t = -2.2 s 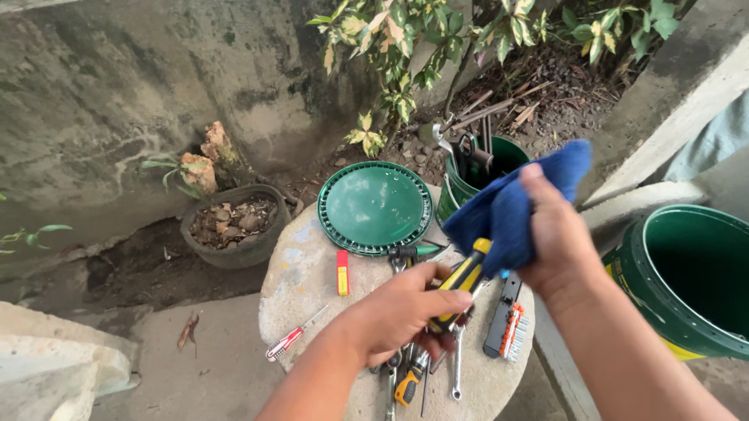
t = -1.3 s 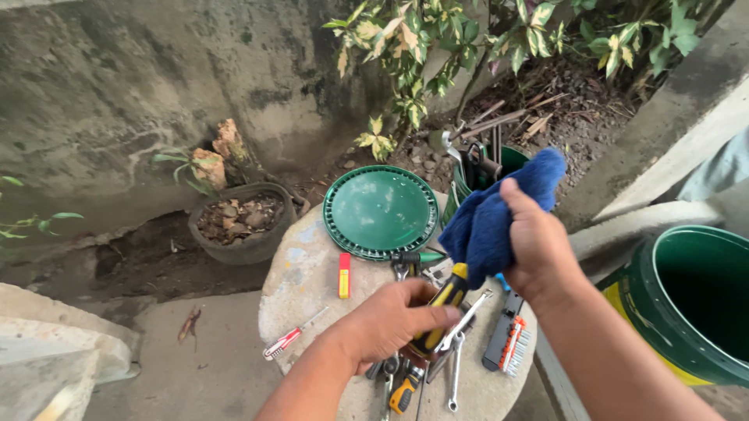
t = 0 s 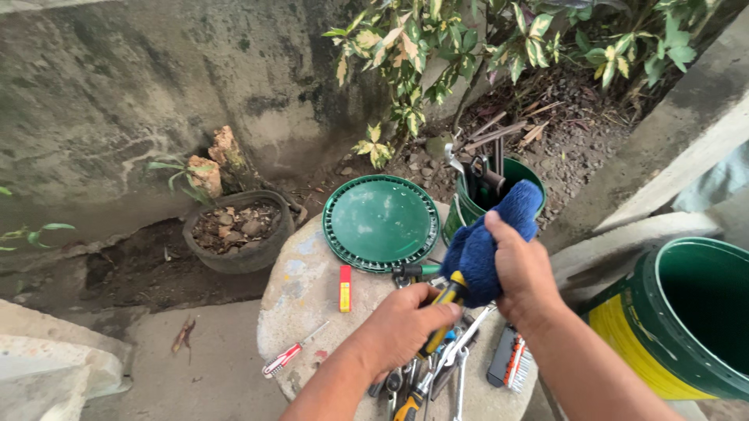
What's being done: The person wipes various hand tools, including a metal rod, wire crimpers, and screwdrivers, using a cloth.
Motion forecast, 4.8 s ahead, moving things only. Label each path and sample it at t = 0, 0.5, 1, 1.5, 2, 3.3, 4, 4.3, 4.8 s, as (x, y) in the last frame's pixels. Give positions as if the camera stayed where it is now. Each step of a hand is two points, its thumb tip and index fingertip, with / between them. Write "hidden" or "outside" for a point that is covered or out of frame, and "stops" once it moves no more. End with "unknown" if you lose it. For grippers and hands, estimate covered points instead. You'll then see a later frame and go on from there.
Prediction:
yellow and black long screwdriver: (454, 284) (452, 282) (463, 288) (426, 261) (469, 200) (397, 248) (403, 247) (398, 234) (418, 262)
blue cloth: (487, 246) (504, 226) (507, 215) (460, 257) (456, 255) (450, 276) (475, 247) (427, 263) (479, 338)
left hand: (457, 310)/(455, 312) (437, 289)/(446, 309) (436, 306)/(451, 319) (436, 286)/(423, 262) (427, 277)/(452, 272) (342, 205)/(352, 212) (344, 208)/(358, 219) (365, 197)/(378, 206) (370, 202)/(383, 210)
right hand: (493, 215)/(482, 225) (522, 190)/(508, 200) (526, 177)/(510, 188) (457, 235)/(440, 250) (447, 241)/(431, 263) (438, 282)/(444, 246) (432, 265)/(500, 229) (404, 300)/(450, 232) (437, 312)/(417, 316)

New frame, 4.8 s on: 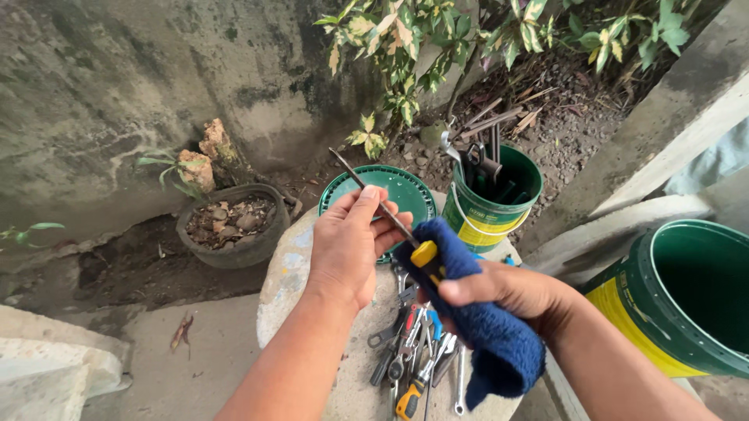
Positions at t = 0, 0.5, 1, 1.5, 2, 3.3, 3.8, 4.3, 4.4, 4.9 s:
yellow and black long screwdriver: (420, 249) (382, 228) (424, 241) (405, 230) (403, 236) (400, 241) (384, 232) (319, 228) (336, 217) (371, 217)
blue cloth: (482, 322) (430, 240) (474, 252) (467, 266) (463, 297) (452, 262) (439, 239) (463, 233) (465, 240) (424, 272)
left hand: (370, 191)/(384, 199) (409, 224)/(416, 238) (412, 228)/(420, 226) (423, 227)/(431, 232) (410, 229)/(428, 235) (451, 255)/(416, 234) (430, 244)/(390, 224) (356, 209)/(342, 225) (379, 203)/(361, 217) (417, 232)/(394, 219)
right hand: (440, 297)/(420, 303) (406, 276)/(436, 244) (471, 198)/(464, 238) (460, 230)/(464, 251) (455, 246)/(432, 260) (482, 207)/(425, 231) (420, 240)/(427, 239) (523, 201)/(491, 186) (503, 205)/(483, 190) (472, 257)/(464, 243)

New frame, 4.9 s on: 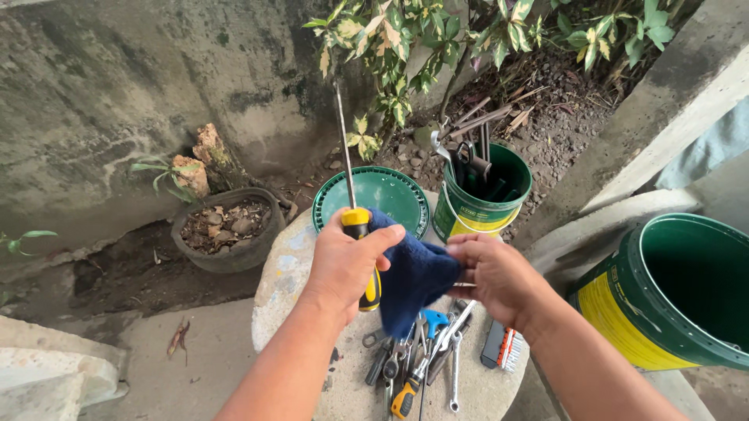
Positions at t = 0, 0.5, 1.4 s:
yellow and black long screwdriver: (355, 218) (359, 232) (315, 224)
blue cloth: (410, 271) (421, 288) (384, 256)
left hand: (400, 231)/(378, 219) (388, 269)/(375, 233) (346, 197)/(370, 219)
right hand: (458, 255)/(450, 241) (468, 225)/(450, 215) (387, 288)/(385, 266)

